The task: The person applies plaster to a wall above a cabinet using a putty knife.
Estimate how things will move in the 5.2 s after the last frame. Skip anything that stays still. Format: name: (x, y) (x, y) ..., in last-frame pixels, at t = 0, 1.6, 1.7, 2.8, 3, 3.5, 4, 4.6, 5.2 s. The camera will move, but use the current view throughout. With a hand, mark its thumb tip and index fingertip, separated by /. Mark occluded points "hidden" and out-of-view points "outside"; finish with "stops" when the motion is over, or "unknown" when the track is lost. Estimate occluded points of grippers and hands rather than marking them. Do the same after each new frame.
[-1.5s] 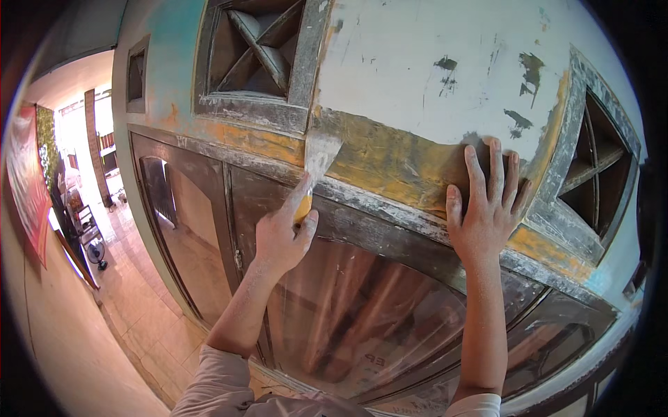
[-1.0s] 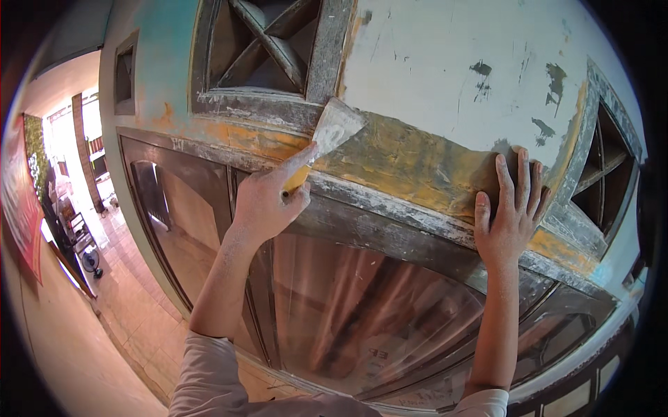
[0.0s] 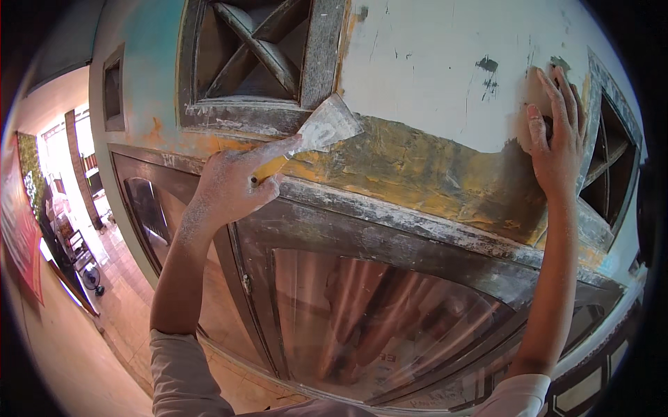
putty knife with yellow handle: (305, 140) (291, 102) (292, 103) (287, 87) (289, 87) (289, 84) (323, 136) (335, 120) (327, 52)
left hand: (271, 178)/(293, 138) (258, 115)/(276, 96) (260, 117)/(277, 98) (247, 98)/(274, 81) (247, 98)/(272, 80) (246, 93)/(267, 80) (298, 185)/(310, 133) (321, 173)/(325, 111) (316, 102)/(311, 53)
right hand: (533, 106)/(539, 73) (510, 135)/(516, 95) (509, 135)/(516, 95) (508, 140)/(518, 100) (506, 141)/(515, 102) unknown

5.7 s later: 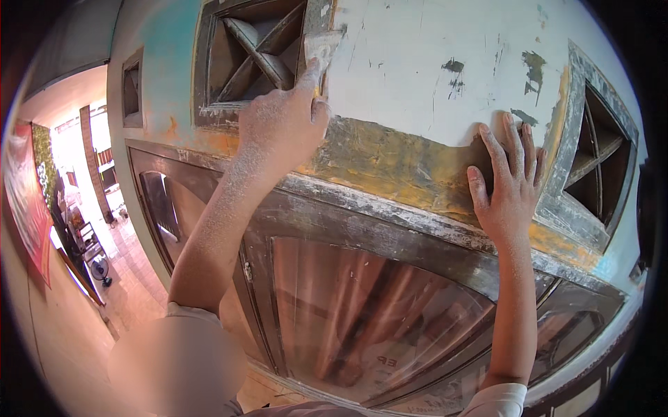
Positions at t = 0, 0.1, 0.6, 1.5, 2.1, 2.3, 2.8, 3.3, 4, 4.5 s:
putty knife with yellow handle: (318, 63) (320, 59) (324, 59) (324, 50) (321, 50) (318, 54) (319, 52) (318, 59) (304, 62) (313, 56)
left hand: (317, 103)/(309, 64) (317, 99)/(309, 59) (317, 100)/(312, 62) (316, 91)/(307, 59) (315, 91)/(307, 53) (314, 96)/(304, 61) (315, 92)/(303, 61) (317, 94)/(297, 79) (295, 100)/(294, 62) (310, 94)/(299, 67)

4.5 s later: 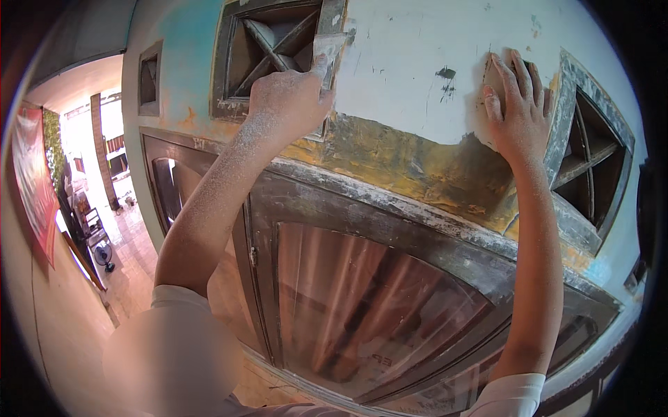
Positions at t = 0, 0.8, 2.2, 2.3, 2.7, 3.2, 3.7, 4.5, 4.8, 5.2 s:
putty knife with yellow handle: (326, 60) (330, 74) (347, 74) (348, 97) (355, 161) (362, 147) (365, 97) (404, 154) (383, 154) (370, 149)
left hand: (321, 94)/(312, 70) (312, 110)/(320, 73) (338, 112)/(343, 70) (339, 139)/(343, 92) (345, 205)/(347, 152) (358, 189)/(354, 140) (368, 140)/(361, 93) (376, 139)/(384, 108) (330, 112)/(338, 79) (326, 107)/(337, 77)
right hand: (490, 87)/(495, 56) (493, 101)/(498, 68) (495, 107)/(502, 76) (495, 108)/(502, 76) (496, 108)/(503, 77) (499, 112)/(503, 79) (498, 112)/(505, 79) (406, 192)/(417, 159) (373, 186)/(376, 160) (355, 176)/(349, 162)

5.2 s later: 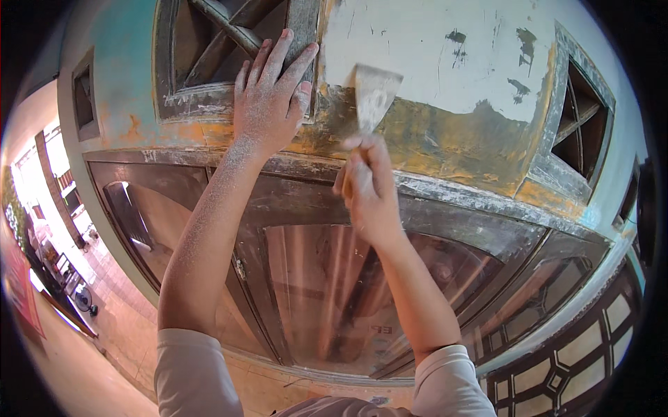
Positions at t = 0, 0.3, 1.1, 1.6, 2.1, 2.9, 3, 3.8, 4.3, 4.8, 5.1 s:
putty knife with yellow handle: (367, 125) (369, 112) (355, 112) (346, 141) (348, 105) (399, 119) (391, 148) (455, 166) (495, 133) (517, 126) (535, 85)
left hand: (302, 82)/(314, 45) (301, 83)/(315, 47) (297, 83)/(311, 47) (296, 88)/(302, 47) (294, 86)/(299, 46) (303, 100)/(311, 54) (307, 108)/(322, 63) (384, 86)/(406, 46) (380, 87)/(402, 46) (411, 42)/(436, 8) outside
right hand: (354, 159)/(344, 145) (354, 147)/(344, 130) (340, 146)/(331, 132) (332, 164)/(326, 148) (335, 137)/(326, 125) (382, 150)/(371, 135) (381, 169)/(372, 153) (446, 187)/(438, 163) (487, 156)/(477, 131) (504, 169)/(512, 133) (533, 121)/(535, 91)

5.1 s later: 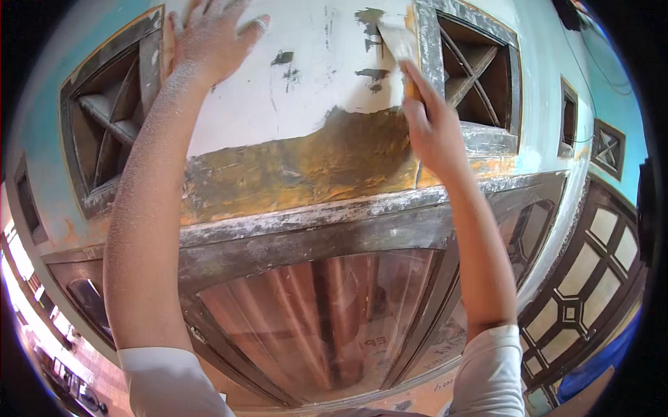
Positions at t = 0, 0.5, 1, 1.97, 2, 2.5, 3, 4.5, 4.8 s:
putty knife with yellow handle: (405, 60) (369, 48) (365, 22) outside outside outside (504, 17) (500, 29) (503, 25)
left hand: (260, 25)/outside (257, 15)/outside (249, 16)/outside (237, 29)/outside (234, 29)/outside (223, 33)/outside (276, 42)/(268, 3) unknown
right hand: (412, 100)/(409, 66) (365, 92)/(371, 48) (366, 59)/(371, 20) outside outside outside (497, 27)/(501, 20) (508, 42)/(503, 30) (509, 36)/(505, 26)

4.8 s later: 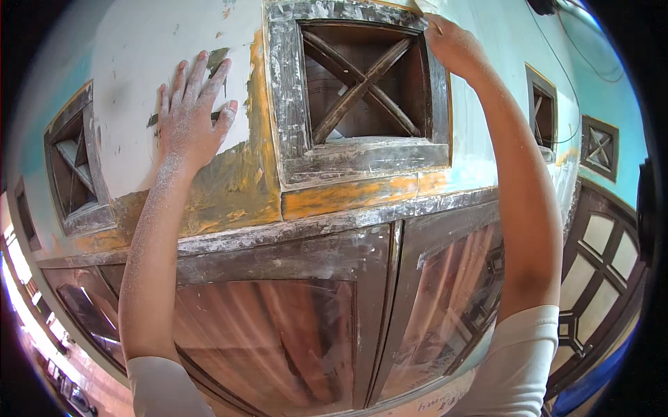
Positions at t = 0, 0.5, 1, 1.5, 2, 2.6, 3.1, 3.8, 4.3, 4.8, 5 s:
putty knife with yellow handle: (430, 13) (435, 9) outside outside (277, 13) (204, 67) (137, 40) (138, 34) hidden hidden hidden
right hand: (437, 24)/(435, 13) (439, 27)/(436, 14) outside outside (279, 37)/(288, 19) (208, 78)/(214, 56) (221, 102)/(216, 87) (227, 107)/(222, 85) (222, 106)/(209, 70) stops

